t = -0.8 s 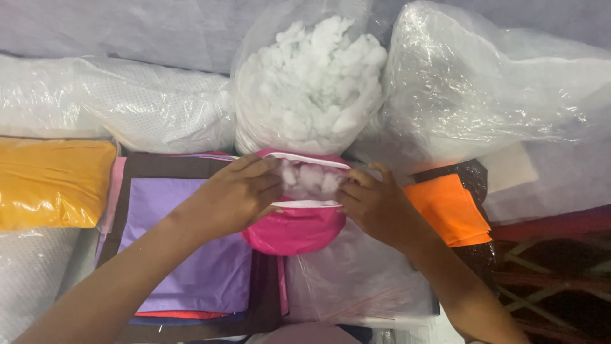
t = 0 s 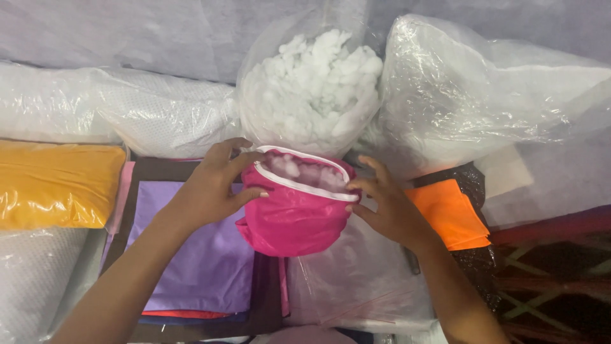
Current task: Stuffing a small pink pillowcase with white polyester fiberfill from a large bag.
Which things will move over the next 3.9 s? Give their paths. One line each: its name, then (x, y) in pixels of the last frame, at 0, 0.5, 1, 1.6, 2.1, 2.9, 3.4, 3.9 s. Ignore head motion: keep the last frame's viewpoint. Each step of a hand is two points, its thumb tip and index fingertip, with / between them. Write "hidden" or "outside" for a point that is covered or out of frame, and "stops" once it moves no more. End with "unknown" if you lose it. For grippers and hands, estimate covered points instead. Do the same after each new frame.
pink zippered pillowcase: (295, 204) (299, 206) (300, 213) (289, 220) (287, 219) (289, 209) (271, 214) (266, 218)
left hand: (264, 194)/(262, 157) (261, 186)/(254, 159) (238, 173)/(237, 171) (225, 174)/(220, 174) (220, 172)/(211, 164) (305, 222)/(306, 214) (347, 222)/(352, 218) (357, 232)/(352, 220)
right hand: (352, 205)/(347, 184) (361, 201)/(359, 196) (368, 211)/(379, 204) (373, 209)/(373, 204) (362, 211)/(365, 202) (351, 211)/(364, 210) (351, 220)/(356, 218) (356, 233)/(365, 225)

